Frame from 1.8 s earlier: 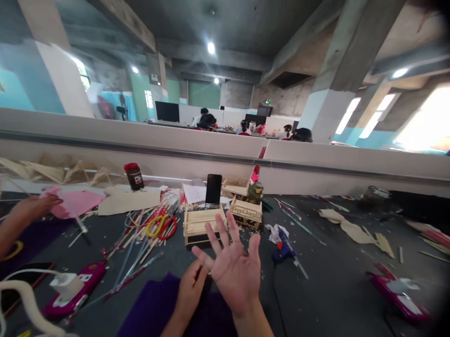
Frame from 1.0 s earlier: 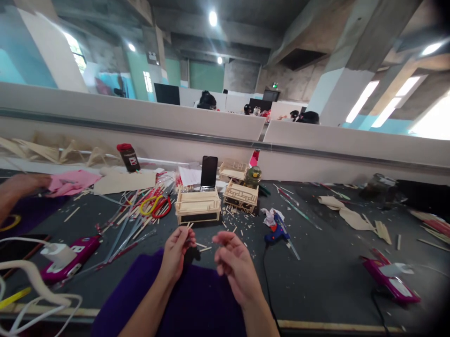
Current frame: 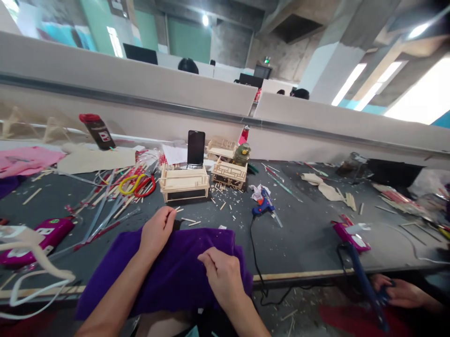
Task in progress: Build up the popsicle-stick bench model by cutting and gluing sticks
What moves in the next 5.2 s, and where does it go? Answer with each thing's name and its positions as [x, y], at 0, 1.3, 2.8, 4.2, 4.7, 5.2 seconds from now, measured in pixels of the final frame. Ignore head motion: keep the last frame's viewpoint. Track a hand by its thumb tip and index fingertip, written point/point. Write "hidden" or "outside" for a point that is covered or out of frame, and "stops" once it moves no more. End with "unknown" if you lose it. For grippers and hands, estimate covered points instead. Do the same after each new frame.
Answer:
blue-handled cutter: [360, 267] [360, 267] [360, 267] [317, 234] [308, 228] [232, 194]
short wooden stick pieces: [178, 211] [175, 211] [190, 223] [196, 221] [194, 221] [202, 207]
left hand: [175, 212]/[175, 215] [174, 213]/[175, 218] [194, 226]/[192, 235] [196, 225]/[193, 230] [194, 225]/[192, 230] [204, 209]/[203, 214]
right hand: [201, 254]/[201, 265] [183, 239]/[178, 243] [191, 221]/[193, 225] [323, 247]/[318, 237] [320, 246]/[320, 247] [241, 214]/[236, 214]

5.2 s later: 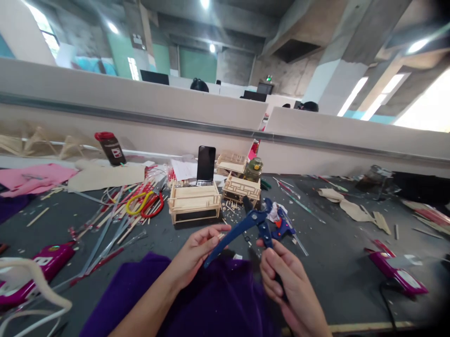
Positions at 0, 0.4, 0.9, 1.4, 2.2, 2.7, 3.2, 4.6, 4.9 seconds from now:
blue-handled cutter: [255, 223] [239, 215] [259, 225] [226, 242] [225, 245] [226, 248] [237, 232] [251, 206] [253, 206]
short wooden stick pieces: [218, 236] [207, 228] [212, 233] [216, 241] [216, 245] [214, 244] [230, 225] [236, 234] [236, 232]
left hand: [220, 238]/[219, 245] [208, 229]/[210, 232] [209, 236]/[214, 241] [214, 242]/[215, 250] [215, 246]/[214, 254] [217, 246]/[218, 254] [237, 222]/[233, 236] [237, 232]/[235, 243] [237, 231]/[234, 243]
right hand: [267, 248]/[258, 245] [247, 240]/[244, 232] [239, 255]/[240, 230] [237, 262]/[235, 237] [233, 264]/[231, 241] [235, 272]/[228, 256] [236, 253]/[234, 253] [241, 227]/[244, 224] [240, 226]/[243, 224]

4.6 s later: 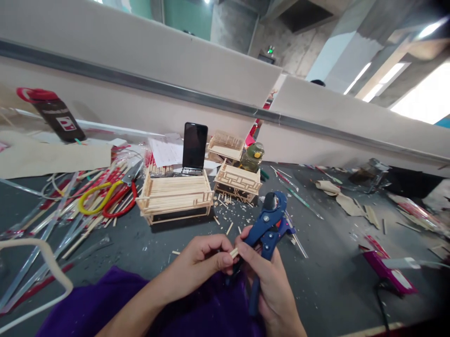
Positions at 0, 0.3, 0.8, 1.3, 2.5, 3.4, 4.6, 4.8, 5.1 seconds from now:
blue-handled cutter: [266, 229] [269, 230] [269, 230] [240, 258] [234, 254] [268, 247] [232, 241] [229, 250] [225, 260]
short wooden stick pieces: [234, 253] [233, 249] [233, 246] [232, 248] [226, 241] [211, 221] [194, 210] [196, 209] [204, 214]
left hand: [237, 255]/[232, 267] [236, 251]/[231, 265] [236, 249]/[231, 263] [229, 249]/[224, 266] [230, 241]/[225, 263] [208, 222]/[210, 232] [197, 215]/[201, 221] [198, 212]/[202, 219] [205, 216]/[207, 224]
right hand: [241, 244]/[243, 234] [240, 243]/[243, 235] [236, 238]/[242, 233] [249, 273]/[246, 246] [229, 268]/[228, 266] [261, 260]/[267, 238] [223, 253]/[241, 237] [220, 266]/[239, 244] [212, 275]/[234, 245]

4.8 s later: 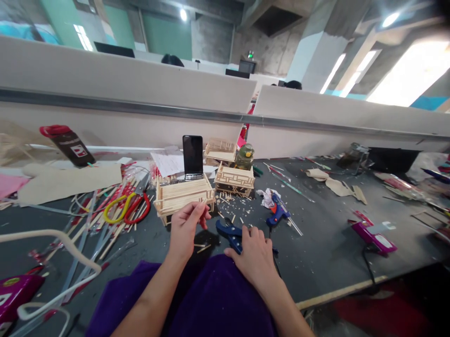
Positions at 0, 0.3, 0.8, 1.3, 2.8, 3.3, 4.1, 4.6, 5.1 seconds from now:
blue-handled cutter: [234, 236] [232, 244] [242, 246] stops
short wooden stick pieces: [202, 202] [209, 205] [229, 220] [223, 216] [202, 224] [177, 214] [176, 209] [181, 209] [181, 209]
left hand: [204, 204]/[208, 210] [209, 206]/[213, 213] [229, 220]/[231, 228] [226, 218]/[230, 228] [164, 207]/[162, 203] [155, 209]/[147, 192] [168, 214]/[148, 186] [173, 216]/[153, 194] [171, 215]/[151, 190]
right hand: [228, 249]/[242, 231] [223, 257]/[238, 232] [233, 223]/[231, 224] [225, 215]/[224, 218] [204, 229]/[202, 232] [178, 215]/[175, 217] [174, 209]/[173, 212] [181, 211]/[179, 213] [181, 211]/[179, 213]

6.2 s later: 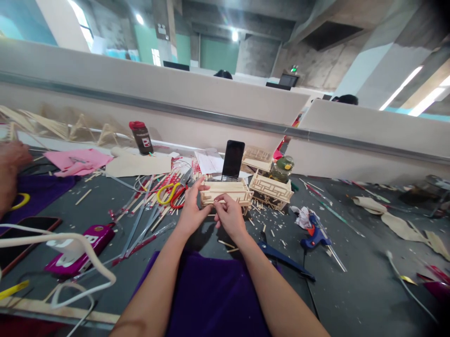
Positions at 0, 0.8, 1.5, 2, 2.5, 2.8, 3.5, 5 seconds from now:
short wooden stick pieces: [215, 201] [215, 200] [216, 201] [218, 202] [224, 206] [221, 207] [215, 209] [215, 204]
right hand: [215, 202]/[214, 204] [215, 201]/[214, 202] [216, 203]/[213, 204] [218, 204]/[214, 205] [225, 208]/[222, 209] [225, 224]/[223, 228] [219, 212]/[214, 209] [218, 210]/[214, 206]

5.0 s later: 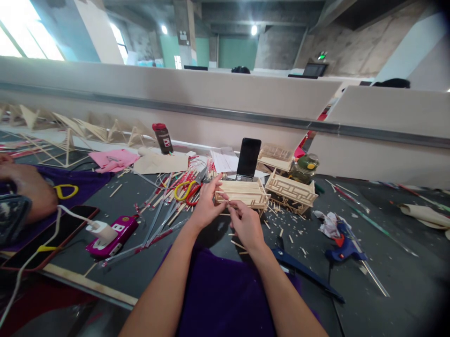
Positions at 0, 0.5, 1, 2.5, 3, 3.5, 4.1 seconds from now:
left hand: [228, 203]/[222, 176] [222, 207]/[213, 177] [227, 202]/[218, 181] [229, 198]/[225, 176] [227, 196]/[229, 174] [226, 197]/[231, 179] [226, 199]/[232, 180]

